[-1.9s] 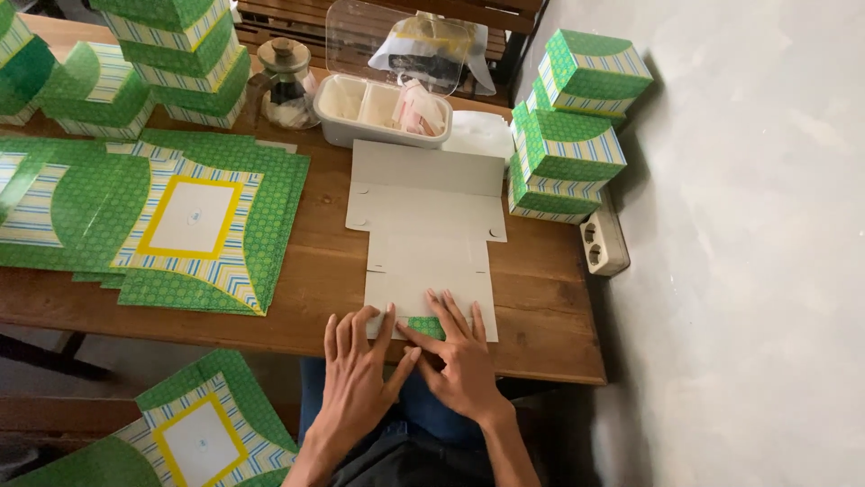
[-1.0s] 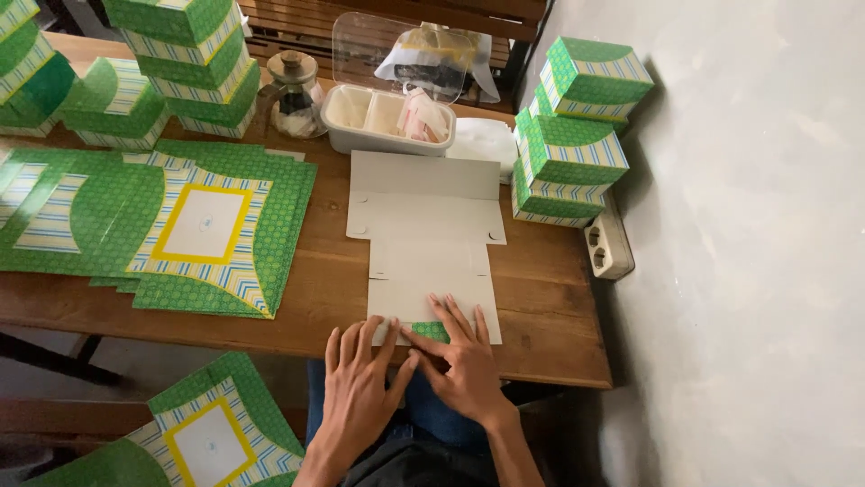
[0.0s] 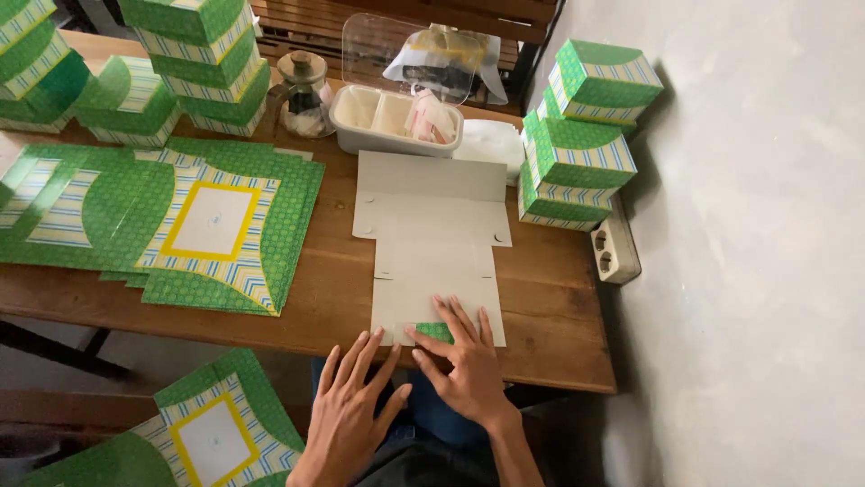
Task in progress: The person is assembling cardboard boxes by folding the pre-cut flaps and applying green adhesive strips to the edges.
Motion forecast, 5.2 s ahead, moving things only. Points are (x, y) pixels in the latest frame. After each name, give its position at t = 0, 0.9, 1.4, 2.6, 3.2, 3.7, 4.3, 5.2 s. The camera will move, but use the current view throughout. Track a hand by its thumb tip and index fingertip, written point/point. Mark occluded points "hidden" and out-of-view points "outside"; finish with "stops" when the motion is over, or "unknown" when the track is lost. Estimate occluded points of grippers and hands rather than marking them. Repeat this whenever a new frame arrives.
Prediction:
flat green and white cardboard box blank: (434, 252) (434, 252) (434, 254) (445, 265) (451, 267) (447, 266) (447, 268) (439, 273)
left hand: (409, 391)/(401, 345) (415, 345)/(407, 313) (404, 342)/(397, 320) (390, 358)/(408, 367) (391, 356)/(415, 346) (417, 340)/(422, 312) (472, 370)/(477, 346) (486, 401)/(494, 325)
right hand: (414, 351)/(405, 329) (417, 350)/(410, 327) (508, 344)/(506, 337) (516, 343)/(508, 339) (528, 340)/(525, 329) (522, 351)/(503, 329) (528, 338)/(528, 320) (508, 347)/(490, 325)

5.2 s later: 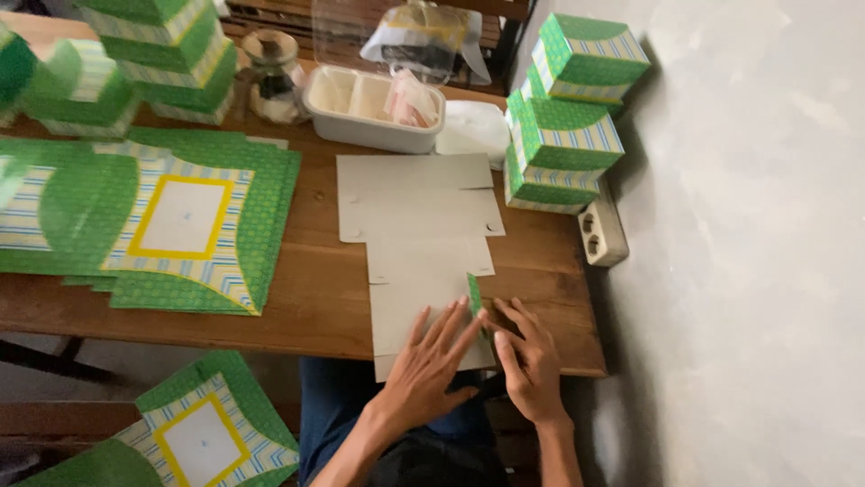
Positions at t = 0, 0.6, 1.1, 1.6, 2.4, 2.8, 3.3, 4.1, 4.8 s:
flat green and white cardboard box blank: (426, 262) (426, 263) (418, 272) (415, 274) stops
left hand: (477, 390)/(484, 315) (475, 386)/(476, 315) (464, 396)/(464, 332) (459, 353)/(453, 340) (453, 351)/(452, 322) stops
right hand: (499, 336)/(479, 315) (510, 338)/(493, 320) (482, 341)/(480, 323) (470, 383)/(468, 348) (458, 344)/(456, 308) (452, 311)/(451, 280) (467, 345)/(459, 311) (466, 336)/(457, 305) (456, 323)/(454, 287)

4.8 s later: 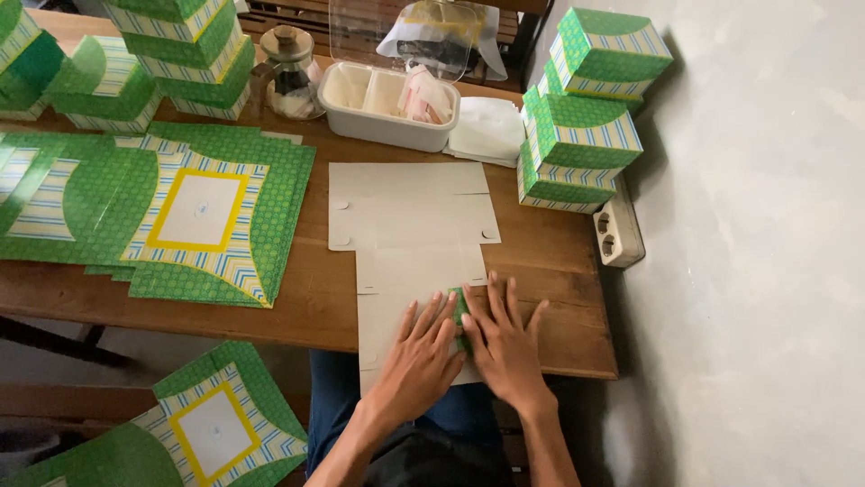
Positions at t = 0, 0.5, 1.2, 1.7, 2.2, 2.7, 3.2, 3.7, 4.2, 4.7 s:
left hand: (462, 352)/(459, 322) (468, 351)/(460, 328) (461, 351)/(459, 324) (466, 351)/(460, 332) (384, 357)/(352, 313) (384, 367)/(355, 317) (405, 365)/(397, 325) (394, 384)/(390, 340) (394, 334)/(392, 302) (411, 372)/(399, 323)
right hand: (464, 321)/(463, 284) (480, 372)/(472, 336) (466, 314)/(461, 282) (478, 372)/(471, 332) (413, 339)/(428, 293) (392, 328)/(405, 282) (396, 335)/(392, 288) (392, 342)/(382, 303) (388, 344)/(387, 297) (402, 332)/(393, 296)

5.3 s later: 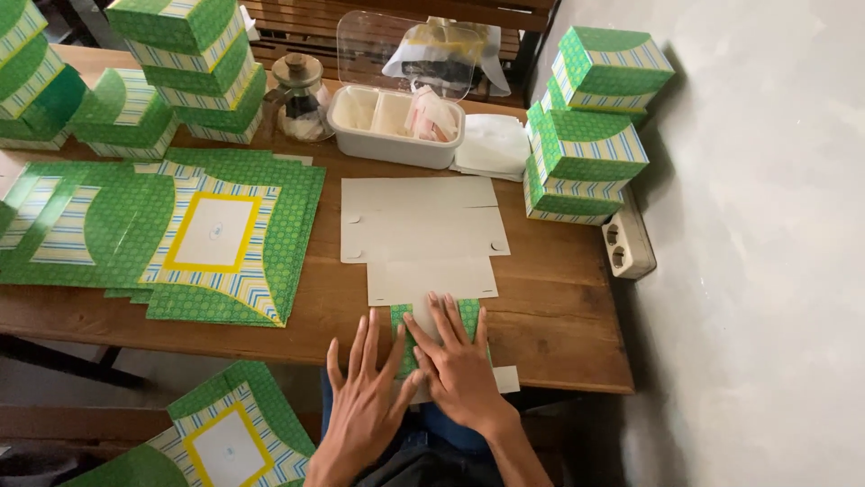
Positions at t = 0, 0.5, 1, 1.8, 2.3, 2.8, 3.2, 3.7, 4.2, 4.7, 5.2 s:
flat green and white cardboard box blank: (430, 283) (432, 283) (431, 282) (429, 285) (431, 283) (432, 284) (431, 283) (432, 285) (429, 288) (435, 301) (443, 319)
left hand: (419, 376)/(405, 325) (417, 350)/(402, 304) (416, 375)/(398, 322) (404, 362)/(401, 326) (410, 350)/(400, 308) (414, 394)/(399, 344) (421, 422)/(398, 366) (420, 362)/(394, 309) (435, 384)/(403, 359) (405, 385)/(431, 328) (357, 396)/(396, 380)
right hand: (413, 353)/(404, 315) (411, 353)/(407, 311) (415, 349)/(407, 313) (412, 353)/(404, 315) (410, 351)/(405, 312) (415, 348)/(406, 313) (414, 348)/(405, 313) (412, 355)/(405, 315) (417, 353)/(407, 319) (503, 366)/(453, 343) (514, 354)/(505, 344)

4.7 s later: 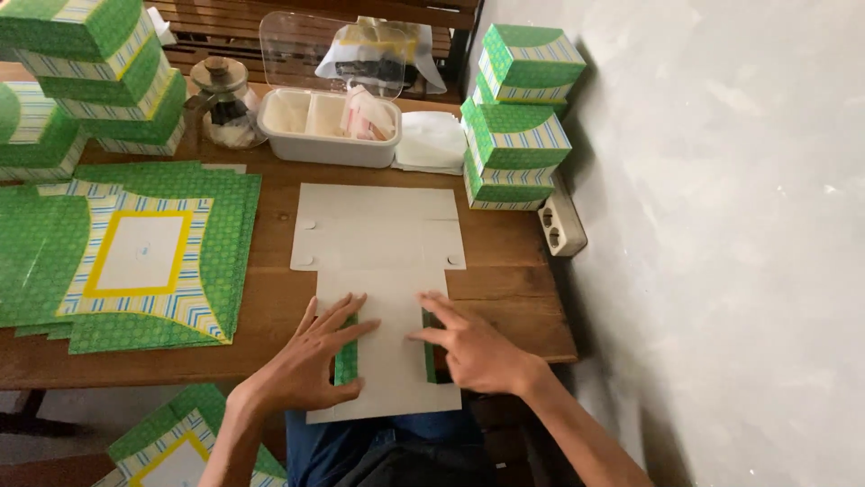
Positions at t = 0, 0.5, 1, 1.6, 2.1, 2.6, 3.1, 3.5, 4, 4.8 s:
flat green and white cardboard box blank: (383, 296) (391, 312) (367, 366) (403, 360) stops
left hand: (360, 382)/(382, 323) (312, 400)/(350, 378) (285, 393)/(245, 433) (410, 336)/(405, 284) (439, 350)/(432, 282) (439, 351)/(427, 295) (438, 346)/(428, 292) (431, 341)/(426, 293) stops
right hand: (454, 351)/(405, 336) (461, 337)/(451, 329) (473, 366)/(496, 370) (443, 276)/(442, 276) (436, 285)/(429, 274) (429, 279)/(432, 247) (422, 247)/(424, 218) (426, 271)/(432, 235) (432, 316)/(425, 294) (427, 269)/(422, 252)

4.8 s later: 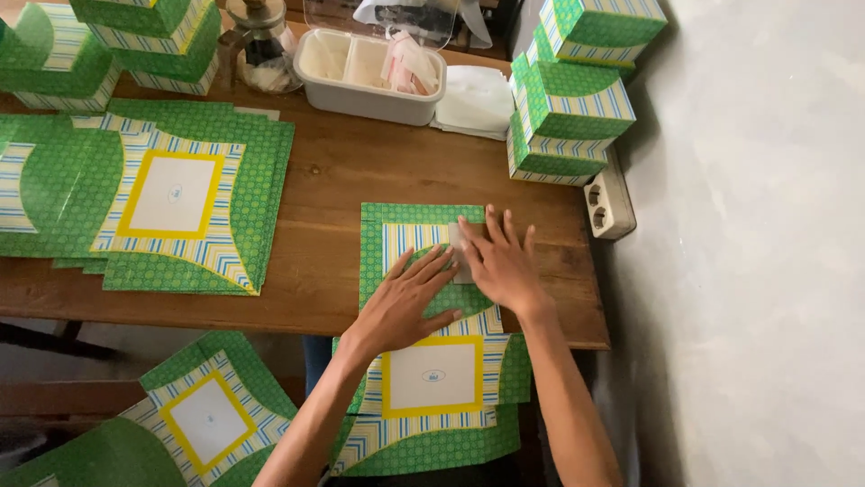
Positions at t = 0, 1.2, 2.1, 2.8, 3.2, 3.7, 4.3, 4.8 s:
left hand: (459, 316)/(460, 271) (457, 318)/(457, 267) (401, 246)/(379, 198) (396, 217)/(382, 200) (380, 265)/(363, 222) (394, 289)/(385, 257) (387, 321)/(380, 281) (401, 282)/(377, 245)
right hand: (463, 241)/(458, 221) (458, 265)/(462, 242) (436, 286)/(445, 249) (438, 286)/(445, 250) (437, 283)/(442, 251) (407, 284)/(406, 238) (401, 288)/(386, 258) (400, 293)/(383, 260)

